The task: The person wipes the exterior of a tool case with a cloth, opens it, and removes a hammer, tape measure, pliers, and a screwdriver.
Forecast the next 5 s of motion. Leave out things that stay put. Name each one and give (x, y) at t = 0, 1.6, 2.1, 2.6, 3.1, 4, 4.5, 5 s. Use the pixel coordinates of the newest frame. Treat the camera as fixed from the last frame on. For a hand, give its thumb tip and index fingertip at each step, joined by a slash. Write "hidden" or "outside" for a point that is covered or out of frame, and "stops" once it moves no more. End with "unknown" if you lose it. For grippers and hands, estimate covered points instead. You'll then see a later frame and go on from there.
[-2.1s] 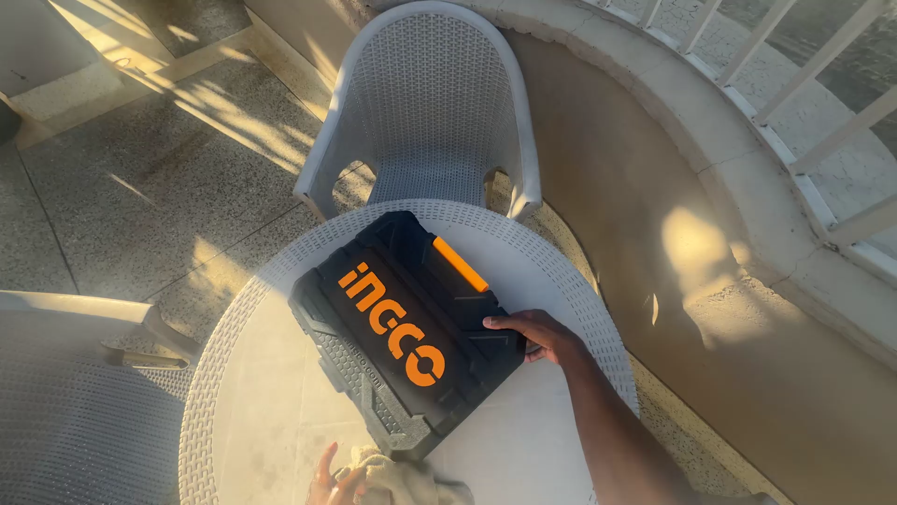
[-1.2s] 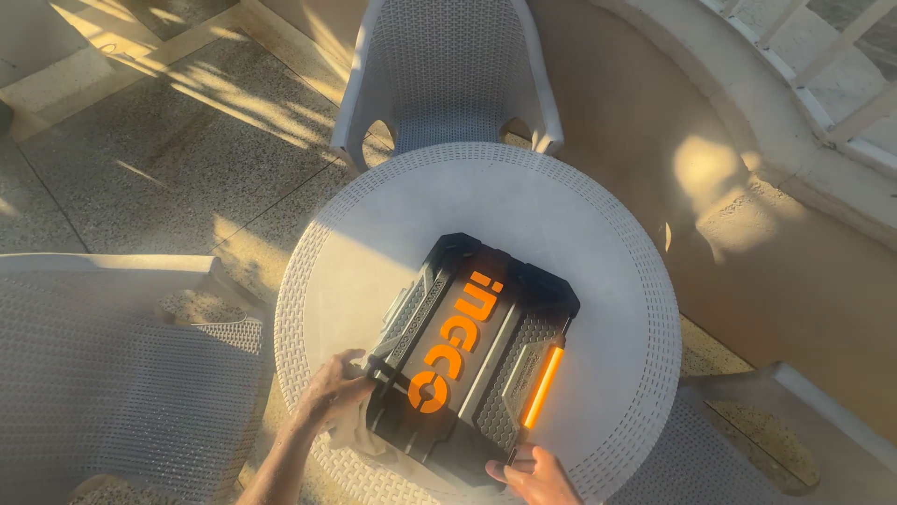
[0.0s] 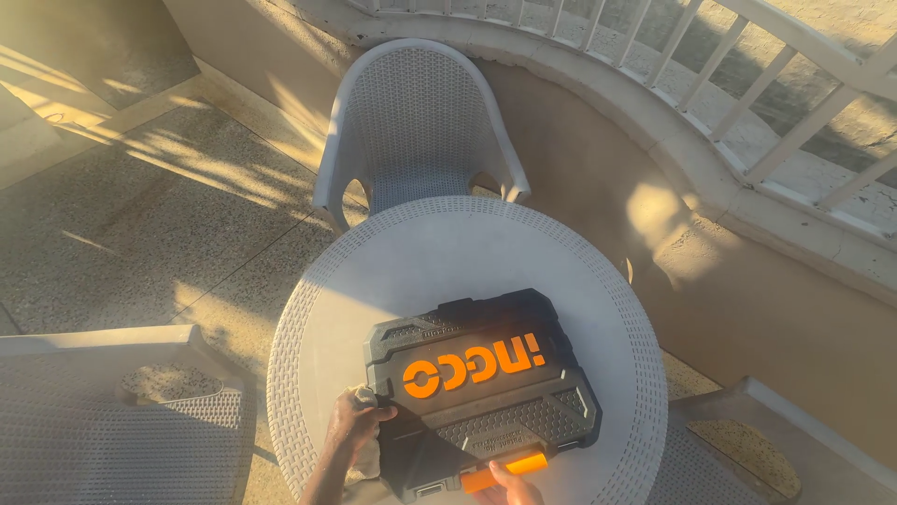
black and orange INGCO tool case: (481, 393) (474, 371) stops
beige cloth: (366, 442) (443, 335) (443, 335) (443, 335) (467, 338) (458, 372) (533, 339) (394, 336)
left hand: (392, 411)/(379, 402) (405, 400)/(392, 361) (429, 386)/(413, 351) (425, 400)/(406, 353) (443, 454)/(423, 383) (442, 458)/(407, 373) (435, 476)/(404, 387) (434, 480)/(416, 395)

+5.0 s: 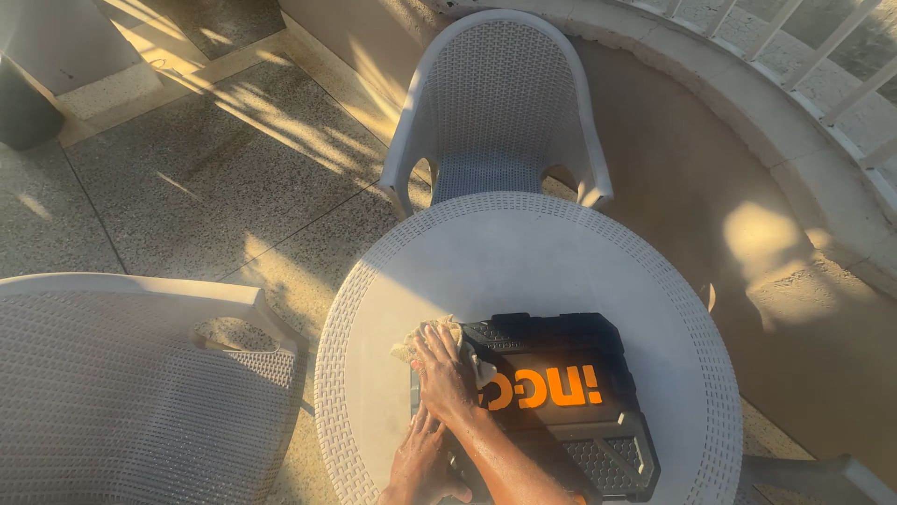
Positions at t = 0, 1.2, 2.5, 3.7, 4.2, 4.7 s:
beige cloth: (437, 344) (495, 402) (480, 353) (390, 364) (401, 364) (396, 424)
left hand: (460, 501)/(452, 406) (461, 496)/(443, 408) (467, 501)/(449, 414) (462, 503)/(439, 415) (468, 485)/(412, 466) (458, 478)/(419, 447)
right hand: (418, 366)/(420, 341) (504, 438)/(485, 410) (492, 393)/(478, 361) (413, 370)/(395, 367) (403, 367)/(405, 361) (419, 467)/(413, 456)

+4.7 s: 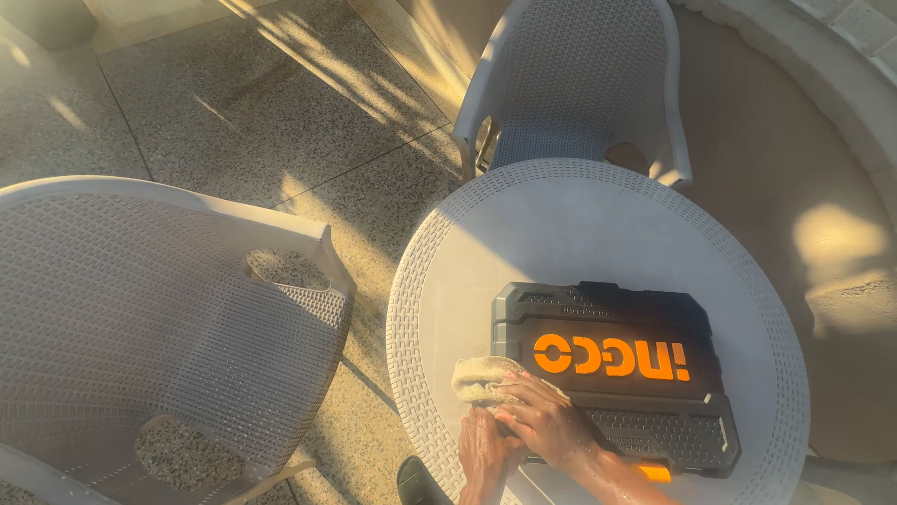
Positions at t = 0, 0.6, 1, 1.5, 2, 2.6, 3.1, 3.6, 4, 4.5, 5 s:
beige cloth: (491, 379) (625, 324) (503, 326) (668, 383) (615, 388) (693, 326) (701, 373) (683, 330) (687, 354) (703, 367) (698, 386)
left hand: (538, 439)/(498, 405) (551, 459)/(481, 381) (532, 437)/(487, 388) (538, 454)/(500, 356) (554, 439)/(567, 356) (565, 463)/(567, 354) stops
right hand: (511, 422)/(505, 412) (590, 341)/(603, 329) (498, 378)/(492, 359) (663, 414)/(664, 402) (590, 411)/(597, 392) (674, 340)/(681, 340) (675, 396)/(681, 395) (664, 351)/(680, 338) (680, 365)/(688, 362) (688, 372)/(694, 365) (656, 381)/(658, 370)

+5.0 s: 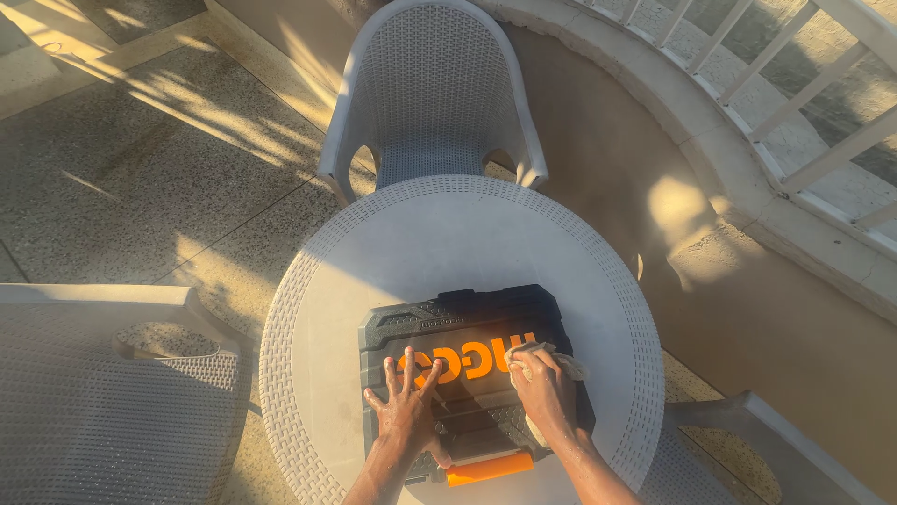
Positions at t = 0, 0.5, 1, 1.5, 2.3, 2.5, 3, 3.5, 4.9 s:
beige cloth: (548, 365) (537, 350) (535, 337) (532, 337) (519, 336) (522, 339) (492, 334) (508, 361) (464, 373)
left hand: (442, 468)/(437, 362) (440, 470)/(437, 362) (441, 469)/(436, 360) (435, 472)/(433, 362) (435, 457)/(407, 358) (433, 457)/(407, 359) (429, 455)/(406, 358) (430, 455)/(405, 357) (406, 456)/(356, 374)
right hand: (513, 370)/(515, 358) (513, 357)/(518, 354) (514, 341)/(515, 338) (497, 330)/(508, 316) (487, 339)/(492, 325) (494, 348)/(498, 327) (451, 350)/(449, 338) (480, 385)/(481, 374) (429, 373)/(423, 360)

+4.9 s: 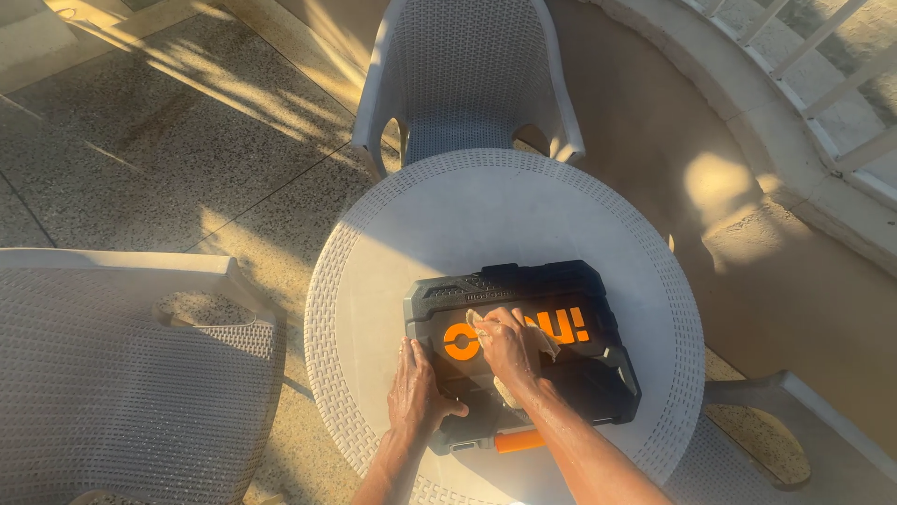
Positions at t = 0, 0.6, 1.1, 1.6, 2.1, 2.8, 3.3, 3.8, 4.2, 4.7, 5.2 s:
beige cloth: (519, 341) (508, 334) (473, 370) (451, 344) (519, 343) (586, 347) (543, 366) (500, 405) (479, 384) (551, 490) (514, 439)
left hand: (464, 418)/(413, 340) (465, 411)/(417, 364) (451, 426)/(425, 392) (442, 417)/(432, 402) (446, 414)/(435, 400) (436, 423)/(422, 341) (436, 421)/(420, 341) (444, 419)/(416, 383) (431, 415)/(418, 393) (428, 426)/(415, 363) (421, 419)/(463, 388)
right hand: (484, 341)/(478, 328) (465, 347)/(456, 340) (446, 402)/(434, 379) (440, 381)/(435, 360) (502, 375)/(488, 360) (581, 356)/(594, 347) (491, 388)/(524, 362) (510, 420)/(505, 403) (444, 407)/(469, 381) (568, 481)/(566, 472) (534, 437)/(533, 431)

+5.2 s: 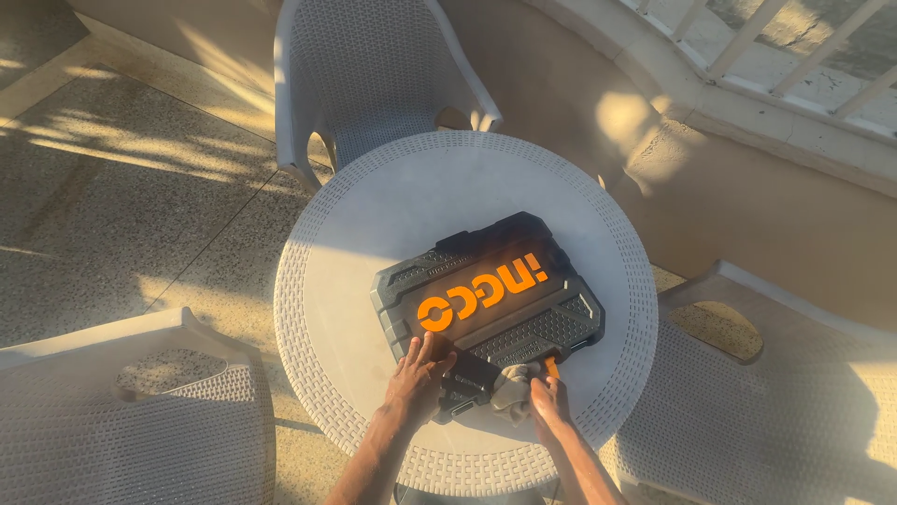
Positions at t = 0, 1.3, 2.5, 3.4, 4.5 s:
beige cloth: (516, 390) (563, 248) (489, 236) (520, 232) (399, 291)
left hand: (426, 394)/(456, 354) (466, 384)/(458, 323) (507, 348)/(459, 291) (514, 343)/(459, 289) (509, 348)/(474, 319)
right hand: (532, 382)/(530, 378) (569, 238)/(577, 227) (484, 225)/(495, 232) (524, 250)/(515, 231) (414, 314)/(398, 309)

